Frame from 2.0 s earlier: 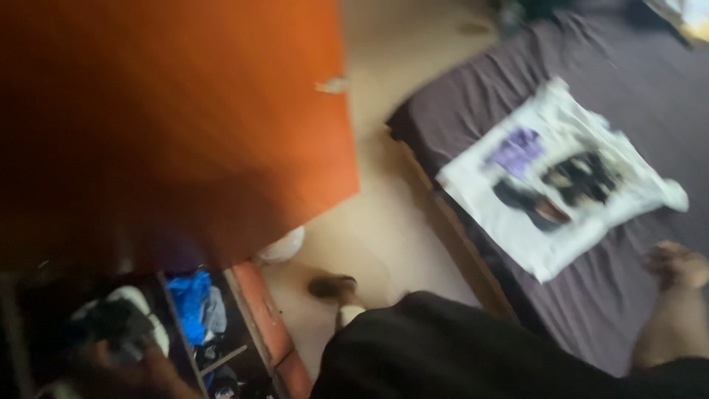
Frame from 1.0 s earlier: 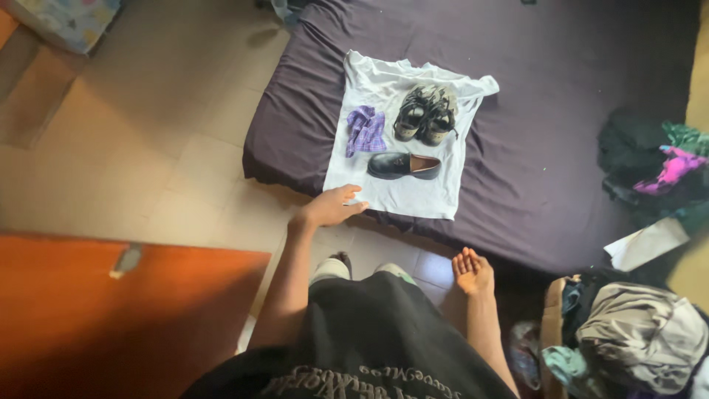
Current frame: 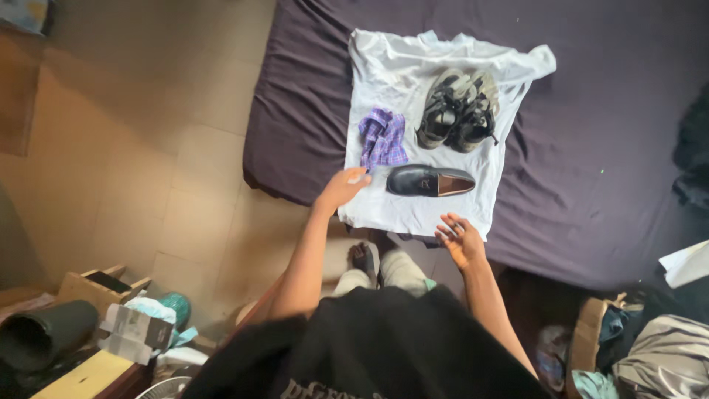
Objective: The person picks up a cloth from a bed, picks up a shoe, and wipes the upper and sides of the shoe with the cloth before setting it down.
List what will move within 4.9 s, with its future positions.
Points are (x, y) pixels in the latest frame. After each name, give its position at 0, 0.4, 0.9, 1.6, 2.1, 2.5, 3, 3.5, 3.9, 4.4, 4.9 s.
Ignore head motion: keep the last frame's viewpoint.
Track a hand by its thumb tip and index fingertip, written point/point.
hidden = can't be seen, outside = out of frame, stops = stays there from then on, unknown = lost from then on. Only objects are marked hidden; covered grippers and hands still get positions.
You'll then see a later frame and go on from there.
purple plaid cloth: (382, 137) (389, 140) (398, 140) (405, 182) (413, 274) (451, 308) (471, 312) (503, 324) (486, 283) (466, 292) (480, 287)
left hand: (372, 176)/(367, 166) (403, 107)/(412, 92) (416, 102)/(410, 95) (397, 199)/(404, 186) (425, 335)/(429, 325) (474, 371)/(480, 365) (500, 384)/(496, 363) outside (444, 359)/(432, 348) outside/(484, 382) outside/(513, 397)
right hand: (457, 215)/(447, 212) (480, 183)/(472, 183) (486, 157)/(476, 159) (433, 203)/(433, 180) (438, 331)/(444, 321) outside/(463, 397) outside outside (661, 389)/(655, 376) outside/(519, 394) outside

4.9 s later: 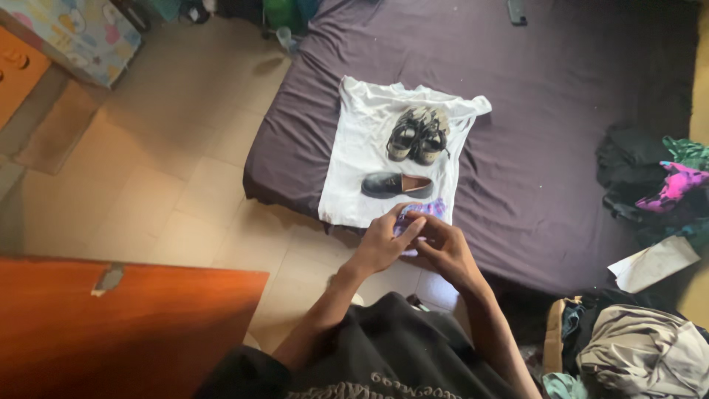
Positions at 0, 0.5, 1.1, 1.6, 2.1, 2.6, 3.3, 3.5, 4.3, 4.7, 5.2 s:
purple plaid cloth: (421, 217) (399, 235) (422, 243) (453, 234) (459, 254) (531, 239) (514, 218) (508, 199) (516, 223) (554, 226) (522, 188)
black leather loafer: (397, 185) (397, 185) (397, 185) (397, 185) (397, 185) (397, 185) (397, 185) (397, 185) (397, 183) (416, 172) (463, 226)
left hand: (416, 216)/(415, 207) (392, 212)/(400, 208) (396, 247)/(410, 245) (438, 196)/(442, 204) (431, 244)/(419, 247) (498, 221)/(484, 211) (512, 166)/(503, 142) (530, 186)/(514, 153) (409, 150)/(415, 157) (429, 148)/(424, 149) (464, 221)/(466, 211)
right hand: (414, 236)/(410, 218) (436, 226)/(442, 190) (468, 293)/(456, 281) (545, 236)/(524, 225) (496, 257)/(486, 254) (573, 247)/(576, 251) (565, 218)/(509, 198) (544, 189)/(497, 174) (563, 246)/(530, 226) (606, 252)/(570, 226) (510, 223)/(503, 191)

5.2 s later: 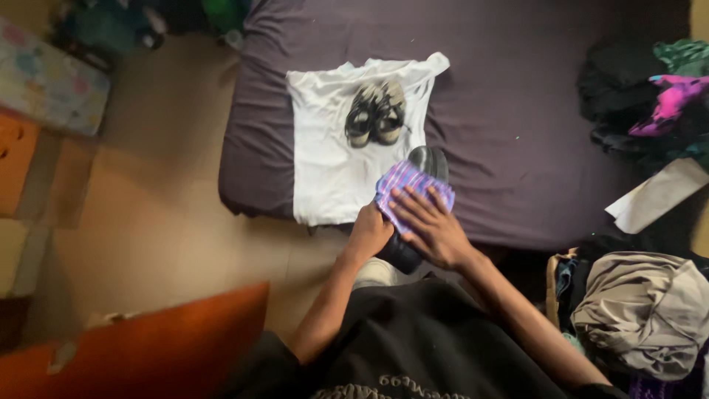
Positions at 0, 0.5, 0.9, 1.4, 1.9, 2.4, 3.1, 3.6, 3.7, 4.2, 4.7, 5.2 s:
purple plaid cloth: (412, 191) (421, 207) (374, 260) (289, 298) (305, 272) (319, 269) (371, 207) (386, 240) (381, 253) (352, 233) (270, 272) (265, 225)
black leather loafer: (412, 216) (397, 249) (378, 268) (336, 255) (289, 297) (315, 265) (361, 235) (385, 214) (376, 237) (357, 250) (321, 235) (271, 249)
left hand: (393, 220)/(392, 210) (378, 255)/(378, 242) (366, 288)/(349, 261) (294, 289)/(288, 257) (265, 307)/(266, 274) (275, 298)/(281, 272) (305, 241)/(365, 220) (336, 249)/(381, 223) (332, 252)/(378, 225) (311, 265)/(358, 237) (254, 262)/(301, 241) (202, 263)/(250, 236)
right hand: (405, 230)/(395, 197) (425, 269)/(410, 238) (388, 287)/(366, 256) (291, 267)/(286, 244) (300, 249)/(299, 236) (316, 252)/(327, 236) (353, 246)/(344, 220) (374, 262)/(360, 238) (372, 281)/(350, 263) (358, 247)/(354, 223) (275, 308)/(255, 289) (265, 270)/(257, 255)

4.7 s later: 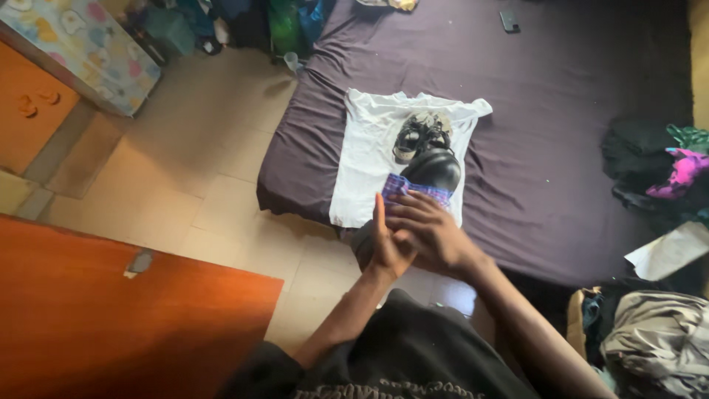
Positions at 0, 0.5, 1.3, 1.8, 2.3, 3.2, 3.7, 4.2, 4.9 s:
purple plaid cloth: (412, 193) (396, 163) (385, 190) (433, 187) (480, 209) (528, 204) (506, 188) (451, 185) (379, 169)
black leather loafer: (415, 199) (357, 203) (372, 205) (390, 215) (452, 229) (495, 232) (469, 219) (419, 199) (366, 177)
left hand: (376, 196)/(417, 188) (329, 187)/(370, 176) (336, 188)/(386, 191) (362, 193)/(409, 192) (426, 202)/(468, 201) (473, 209)/(511, 201) (440, 199)/(478, 194) (384, 176)/(432, 173) (327, 156)/(378, 156)
right hand: (406, 229)/(394, 206) (382, 207)/(379, 190) (377, 221)/(371, 189) (419, 217)/(422, 186) (463, 239)/(453, 207) (514, 227)/(511, 197) (487, 214)/(482, 187) (439, 207)/(433, 176) (388, 174)/(384, 152)

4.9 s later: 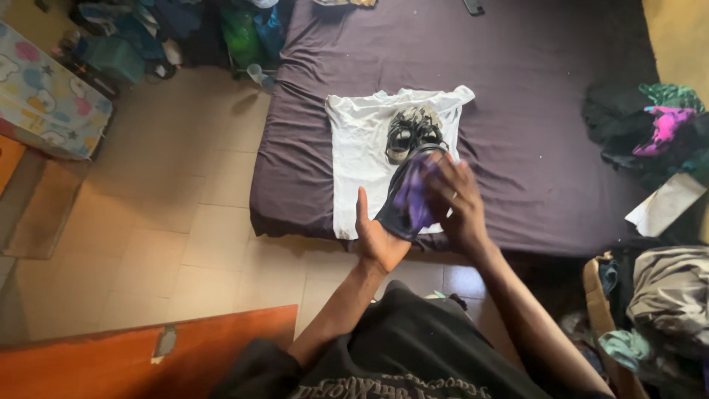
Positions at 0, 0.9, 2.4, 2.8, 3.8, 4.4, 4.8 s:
purple plaid cloth: (418, 191) (491, 174) (526, 219) (497, 203) (492, 211) (516, 203) (497, 205)
black leather loafer: (405, 202) (456, 209) (481, 194) (467, 229) (396, 219) stops
left hand: (359, 187)/(413, 176) (400, 190)/(462, 185) (445, 221)/(495, 196) (438, 223)/(456, 201) (424, 221)/(441, 204) (419, 221)/(431, 203) (422, 228)/(440, 208)
right hand: (426, 193)/(422, 172) (483, 187)/(496, 156) (533, 217)/(526, 184) (511, 206)/(489, 168) (486, 234)/(483, 202) (493, 223)/(486, 191) (487, 243)/(471, 216)

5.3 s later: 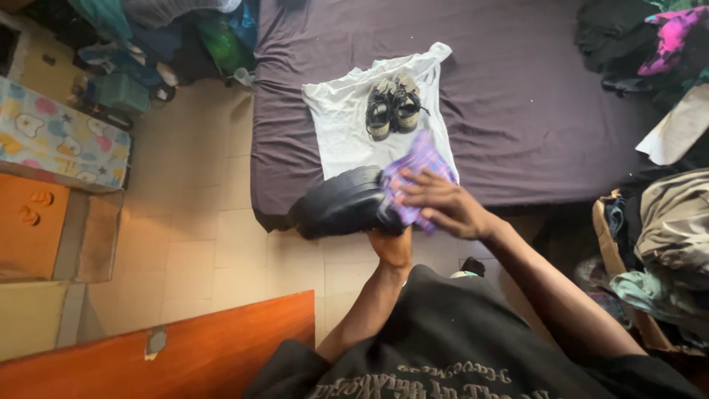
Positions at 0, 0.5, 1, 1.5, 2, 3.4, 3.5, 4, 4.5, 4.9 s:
purple plaid cloth: (417, 183) (424, 190) (420, 197) (412, 190) (412, 183) (438, 145) (444, 150) (432, 151) (441, 151) (418, 146)
black leather loafer: (354, 202) (361, 207) (363, 207) (363, 204) (367, 195) (389, 170) (388, 174) (383, 177) (385, 184) (378, 201)
left hand: (367, 204)/(380, 186) (364, 210)/(373, 196) (366, 211)/(375, 201) (375, 208)/(383, 196) (374, 205)/(387, 192) (412, 179)/(418, 178) (418, 176)/(424, 172) (414, 177)/(412, 171) (417, 183)/(418, 178) (415, 192)/(409, 192)
right hand: (417, 221)/(394, 205) (422, 211)/(407, 200) (421, 208)/(409, 198) (412, 208)/(401, 195) (411, 202)/(400, 191) (453, 126)/(446, 112) (453, 130)/(449, 115) (439, 140)/(440, 119) (449, 141)/(449, 130) (425, 163)/(415, 153)

